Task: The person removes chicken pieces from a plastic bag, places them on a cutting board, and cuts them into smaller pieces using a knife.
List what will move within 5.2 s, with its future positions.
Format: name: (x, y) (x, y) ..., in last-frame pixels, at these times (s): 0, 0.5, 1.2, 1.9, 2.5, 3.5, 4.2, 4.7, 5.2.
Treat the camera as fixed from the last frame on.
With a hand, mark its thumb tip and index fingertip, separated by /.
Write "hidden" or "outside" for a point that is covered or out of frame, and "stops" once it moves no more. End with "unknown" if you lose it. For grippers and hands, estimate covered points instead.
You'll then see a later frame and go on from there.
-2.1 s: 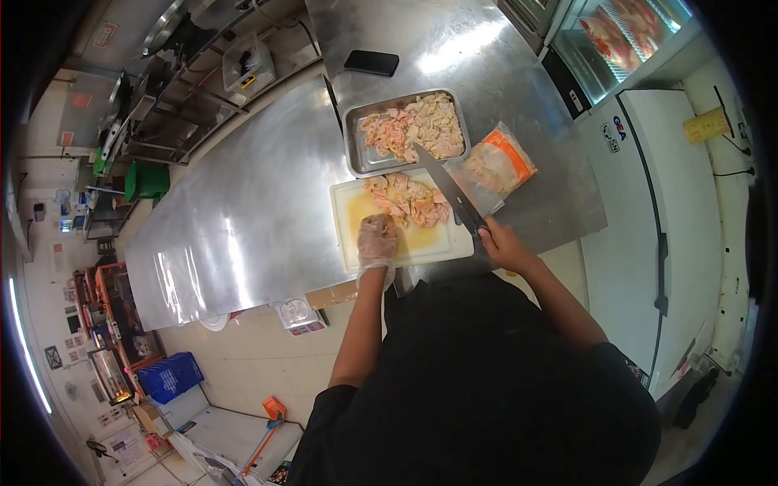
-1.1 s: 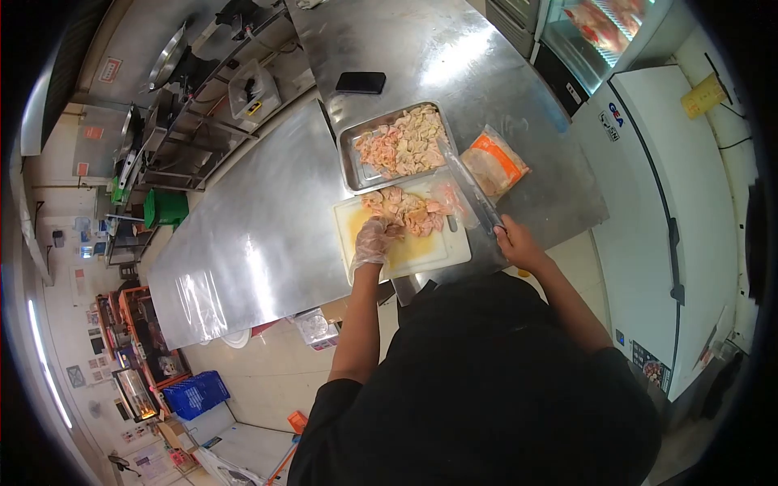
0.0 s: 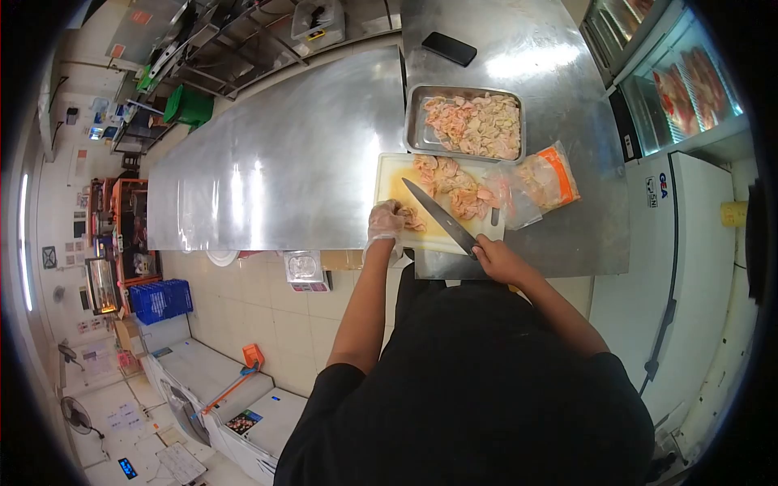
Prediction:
large kitchen knife: (449, 224) (453, 211) (433, 214) (422, 223) (407, 188) (432, 211) (411, 229) (398, 191) (404, 182)
left hand: (402, 211)/(398, 206) (398, 192)/(399, 193) (394, 210)/(390, 210) (391, 214)/(387, 207) (410, 212)/(409, 211) (403, 199)/(398, 196) (392, 208)/(390, 204) (393, 218)/(394, 214) (403, 208)/(405, 205)
right hand: (475, 249)/(480, 249) (469, 254)/(474, 254) (447, 245)/(454, 247) (433, 260)/(440, 260) (415, 218)/(421, 215) (432, 246)/(439, 249) (417, 266)/(426, 264) (409, 219)/(414, 215) (411, 212)/(417, 207)

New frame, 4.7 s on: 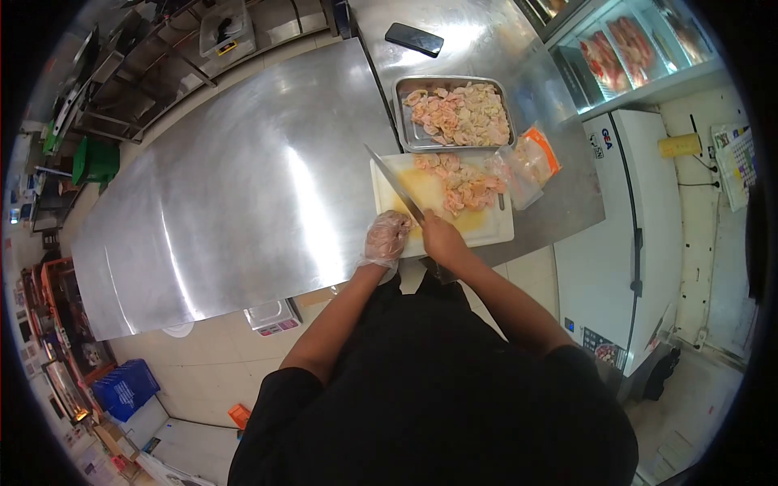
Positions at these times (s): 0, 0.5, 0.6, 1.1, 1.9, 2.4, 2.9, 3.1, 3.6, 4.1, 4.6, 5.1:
large kitchen knife: (405, 198) (409, 186) (406, 178) (444, 216) (507, 202) (526, 186) (533, 172) (540, 175) (497, 210) (465, 219) (464, 214) (459, 215)
raw chicken piece: (410, 221) (416, 219) (417, 218) (423, 216) (420, 202) (400, 213) hidden hidden hidden hidden hidden hidden
raw chicken piece: hidden hidden hidden hidden hidden hidden hidden (460, 199) (440, 223) (437, 229) (430, 222) (420, 220)
left hand: (407, 228)/(408, 223) (414, 215)/(415, 211) (414, 214)/(416, 211) (420, 219)/(415, 215) (428, 207)/(425, 200) (407, 210)/(403, 207) (459, 112)/(441, 96) (468, 190)/(445, 192) (444, 220)/(442, 232) (428, 214)/(435, 219) (419, 230)/(409, 238) (408, 226)/(401, 228)
right hand: (427, 224)/(428, 219) (427, 217)/(430, 210) (427, 208)/(428, 203) (466, 250)/(471, 249) (526, 233)/(527, 232) (543, 218)/(542, 218) (551, 208)/(549, 205) (556, 213)/(554, 211) (524, 226)/(523, 223) (496, 233)/(495, 230) stops

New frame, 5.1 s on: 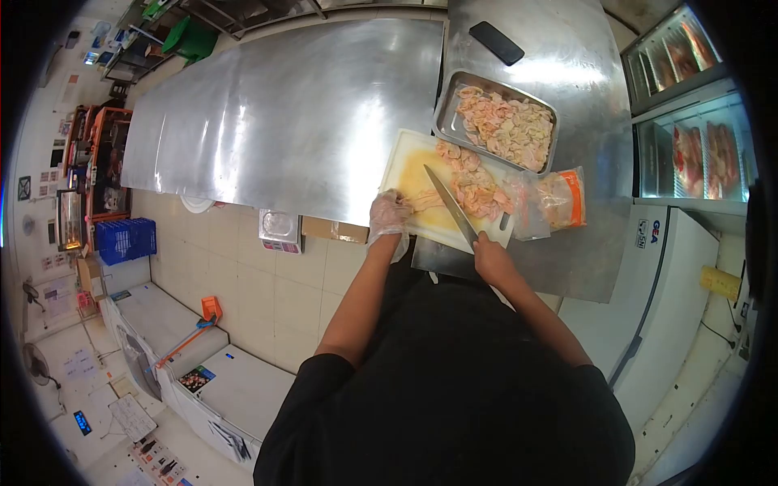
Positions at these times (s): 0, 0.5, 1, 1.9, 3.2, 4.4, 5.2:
large kitchen knife: (455, 211) (434, 224) (399, 167) (431, 166) (561, 219) (549, 223) (446, 218)
raw chicken piece: hidden hidden hidden hidden hidden (459, 190) (414, 204)
left hand: (406, 200)/(400, 199) (411, 203)/(409, 201) (409, 210)/(409, 208) (424, 208)/(422, 202) (470, 160)/(459, 144) (458, 189)/(456, 182) (412, 212)/(411, 206)
right hand: (475, 243)/(481, 244) (454, 257)/(461, 256) (418, 200)/(422, 196) (443, 203)/(449, 200) (553, 262)/(553, 267) (546, 264)/(547, 269) (466, 243)/(470, 241)

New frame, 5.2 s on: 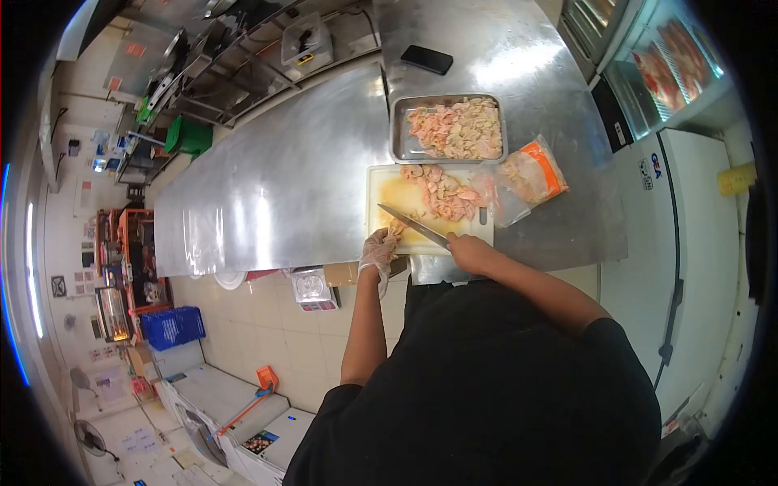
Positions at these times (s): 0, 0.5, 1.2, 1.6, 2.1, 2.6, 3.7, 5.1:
large kitchen knife: (424, 231) (433, 216) (414, 230) (375, 185) (431, 220) (416, 224) (420, 229) (423, 237)
raw chicken piece: (396, 228) (394, 220) (391, 221) (389, 224) (357, 214) (397, 211) (396, 219) (400, 212)
left hand: (396, 235)/(396, 231) (384, 226)/(387, 226) (388, 220)/(385, 219) (389, 225)/(388, 225) (362, 215)/(360, 207) (402, 213)/(396, 205) (394, 239)/(406, 222) (393, 205)/(394, 201)
right hand: (449, 247)/(455, 244) (458, 239)/(463, 237) (432, 261)/(439, 260) (393, 210)/(398, 204) (440, 253)/(447, 253) (425, 257)/(433, 259) (430, 263)/(437, 265) (436, 267)/(444, 271)

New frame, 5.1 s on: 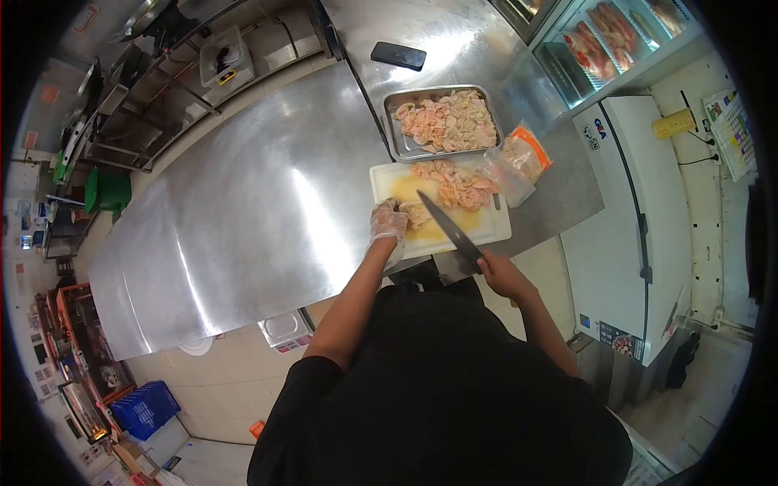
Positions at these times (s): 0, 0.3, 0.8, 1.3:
large kitchen knife: (456, 233) (463, 261) (472, 267) (487, 243)
raw chicken piece: (413, 215) (415, 213) (416, 208) (428, 201)
left hand: (405, 209)/(402, 205) (404, 202)/(401, 201) (402, 191)/(403, 192) (415, 205)/(415, 214)
right hand: (480, 259)/(485, 260) (485, 281)/(491, 292) (494, 288)/(496, 299) (500, 273)/(499, 280)

